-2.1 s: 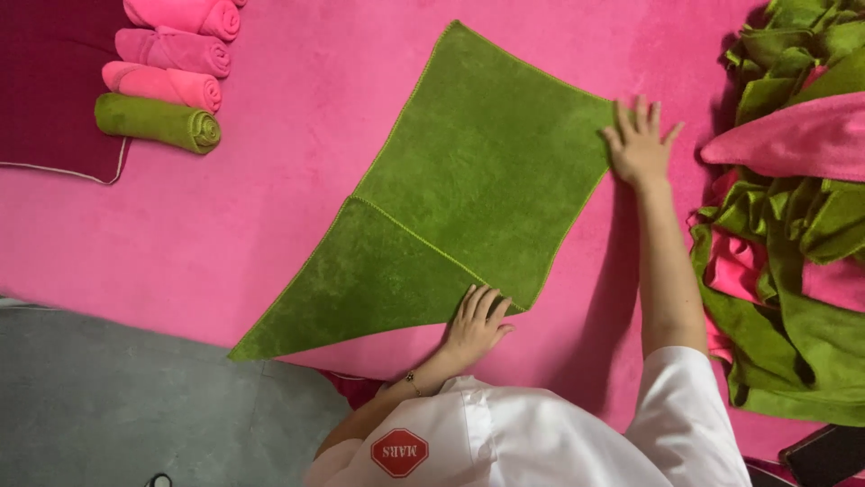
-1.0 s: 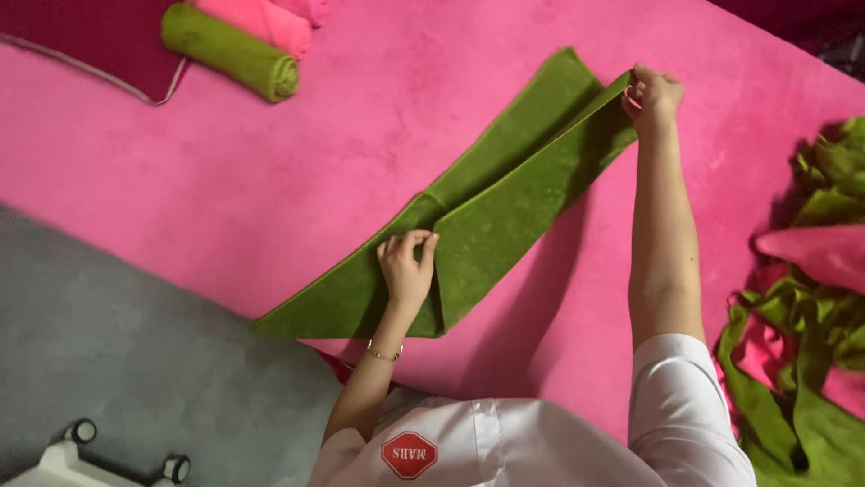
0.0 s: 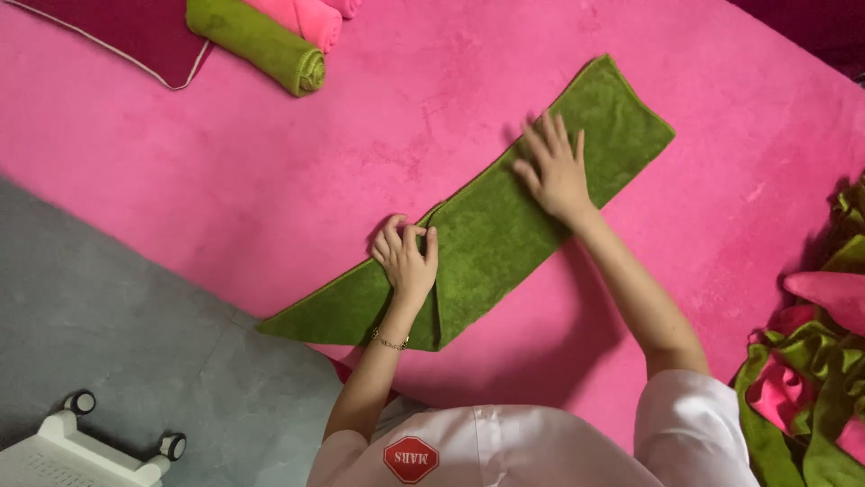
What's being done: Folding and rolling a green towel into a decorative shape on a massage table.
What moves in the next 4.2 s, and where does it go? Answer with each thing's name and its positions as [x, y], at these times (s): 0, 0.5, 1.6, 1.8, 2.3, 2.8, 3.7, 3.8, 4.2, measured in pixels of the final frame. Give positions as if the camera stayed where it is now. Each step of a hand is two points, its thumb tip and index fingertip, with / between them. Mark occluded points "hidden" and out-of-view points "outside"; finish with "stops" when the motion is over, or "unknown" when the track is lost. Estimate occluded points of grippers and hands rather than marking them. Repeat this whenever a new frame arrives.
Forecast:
left hand: [432, 231]/[421, 236] [432, 229]/[423, 236] [428, 225]/[416, 232] [426, 229]/[411, 229] [454, 245]/[446, 213] [461, 256]/[436, 214] [451, 251]/[426, 210] stops
right hand: [519, 154]/[530, 120] [628, 106]/[650, 81] [412, 382]/[410, 330] [408, 437]/[399, 410] [433, 358]/[430, 317] [470, 305]/[461, 276] [530, 159]/[530, 120] [550, 129]/[558, 91] [562, 108]/[584, 79]

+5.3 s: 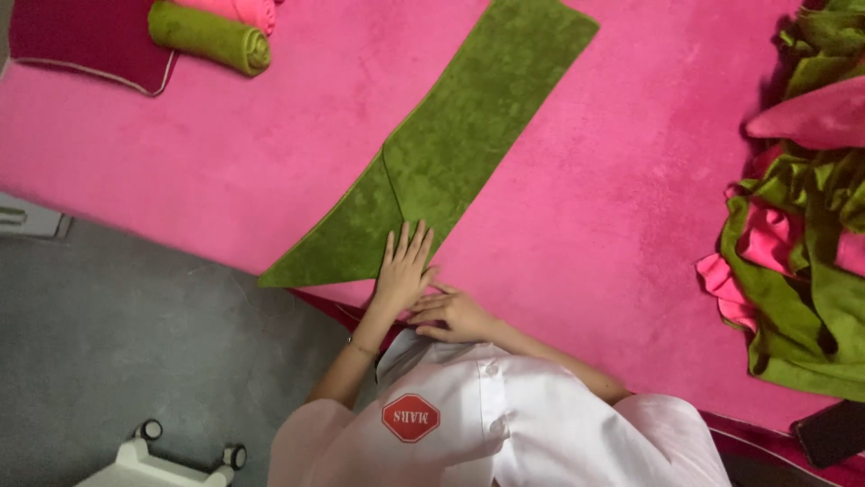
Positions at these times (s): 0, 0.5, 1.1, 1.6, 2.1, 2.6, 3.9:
green towel: [435, 162] [435, 162] [431, 176] [429, 252] [484, 214] [480, 186] [474, 182]
left hand: [442, 267]/[435, 228] [420, 265]/[424, 253] [343, 304]/[353, 291] [238, 331]/[248, 319] [356, 169]/[360, 168] [367, 140]/[353, 133] [442, 170]/[413, 136]
right hand: [412, 332]/[405, 322] [447, 255]/[438, 229] [508, 173]/[487, 137] [605, 192]/[600, 180] [658, 141]/[669, 141] [653, 126]/[680, 126] [593, 175]/[613, 145]

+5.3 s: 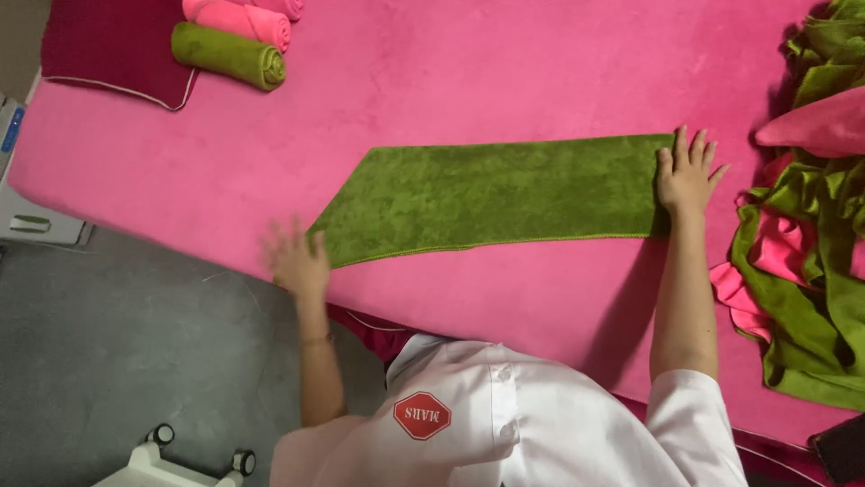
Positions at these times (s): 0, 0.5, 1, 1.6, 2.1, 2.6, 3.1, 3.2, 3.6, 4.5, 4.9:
green towel: [480, 196] [480, 196] [480, 196] [480, 196] [490, 176] [528, 179] [491, 196] [488, 197] [468, 182] stops
left hand: [321, 231]/[294, 211] [459, 191]/[450, 159] [515, 179]/[483, 140] [687, 173]/[681, 124] [655, 146]/[659, 122] [638, 116]/[658, 100] [557, 131]/[575, 140] [550, 133]/[567, 141] [618, 162]/[631, 145] [632, 162]/[643, 143] [631, 123]/[640, 93]
right hand: [663, 147]/[684, 124] [478, 192]/[477, 162] [675, 151]/[694, 135] [663, 227]/[695, 220] [659, 215]/[670, 220] [650, 215]/[664, 216] [584, 239]/[595, 233] [580, 240]/[590, 233] [608, 197]/[632, 173] [590, 186]/[628, 162] [579, 229]/[624, 202]

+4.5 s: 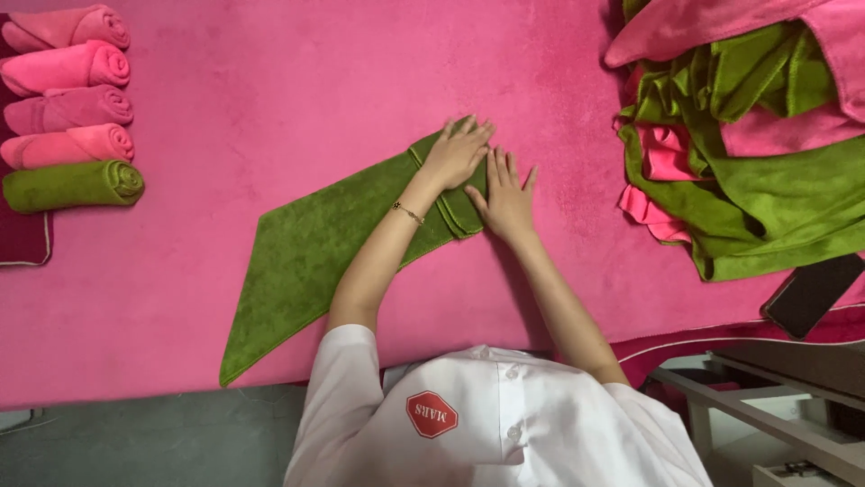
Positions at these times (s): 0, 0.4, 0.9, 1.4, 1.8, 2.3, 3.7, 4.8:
green towel: [351, 233] [351, 233] [351, 233] [347, 219] [394, 233] [388, 234] [410, 222] [411, 224]
left hand: [492, 148]/[497, 124] [479, 110]/[476, 79] [458, 163]/[459, 132] [476, 151]/[497, 146] [474, 133]/[474, 137] [456, 144]/[453, 149] [478, 132]/[477, 131] [479, 133]/[479, 134]
right hand: [466, 185]/[491, 148] [473, 228]/[503, 186] [428, 263]/[444, 217] [507, 192]/[514, 179] [502, 207]/[505, 191] [498, 232]/[488, 207] [515, 191]/[511, 181] [488, 196]/[501, 179]

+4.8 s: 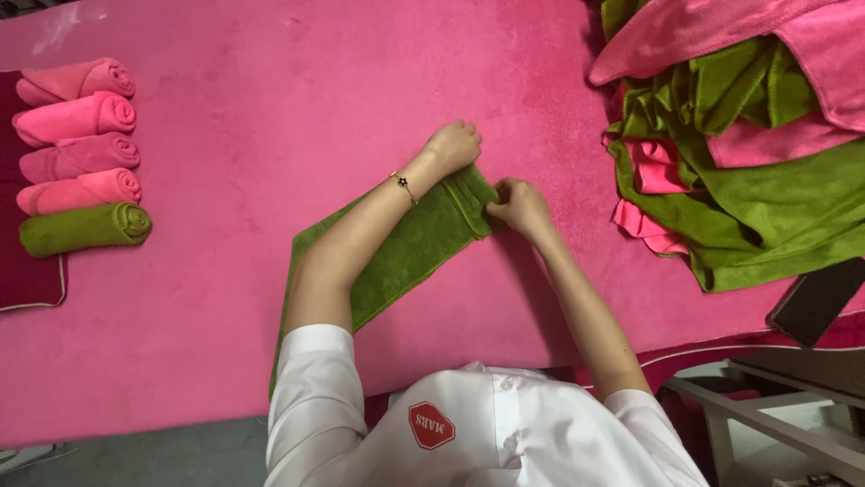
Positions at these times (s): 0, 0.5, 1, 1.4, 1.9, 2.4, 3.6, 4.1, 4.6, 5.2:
green towel: [408, 241] [419, 232] [415, 231] [422, 230] [435, 217] [429, 225] [406, 240] [414, 234] [417, 229] [411, 234]
left hand: [472, 148]/[471, 149] [471, 147]/[476, 139] [455, 170]/[468, 147] [451, 163]/[475, 143] [471, 128]/[477, 129] [473, 171]/[484, 138] [460, 191]/[484, 173] [461, 199]/[465, 149] [472, 194]/[472, 150] [446, 196]/[466, 169]
right hand: [482, 209]/[494, 193] [504, 191]/[505, 171] [499, 204]/[491, 183] [488, 199]/[498, 177] [510, 172]/[511, 151] [495, 188]/[493, 163] [403, 254]/[397, 210] [405, 266]/[394, 225] [407, 267]/[397, 224] [448, 218]/[448, 201]

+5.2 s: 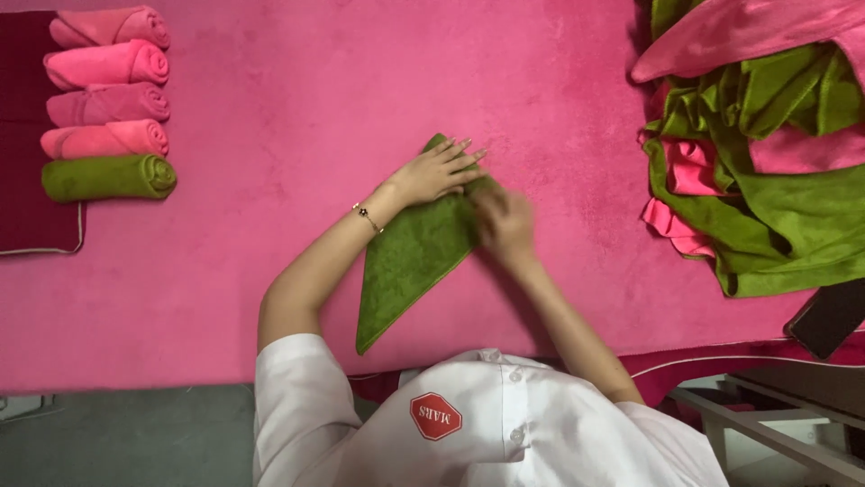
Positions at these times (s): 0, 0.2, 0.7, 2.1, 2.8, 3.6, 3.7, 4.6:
green towel: [430, 230] [432, 228] [464, 198] [472, 181] [467, 190] [469, 189] [469, 189] [457, 209]
left hand: [467, 195]/[490, 169] [464, 184]/[483, 149] [474, 145]/[490, 114] [480, 153]/[484, 112] [479, 173]/[492, 142] [485, 181]/[488, 135] [484, 183]/[487, 138] [474, 217]/[485, 162]
right hand: [468, 217]/[470, 200] [480, 205]/[500, 172] [516, 165]/[521, 134] [409, 252]/[406, 204] [411, 258]/[403, 209] [410, 267]/[403, 214] [410, 270]/[403, 216] [408, 340]/[386, 282]

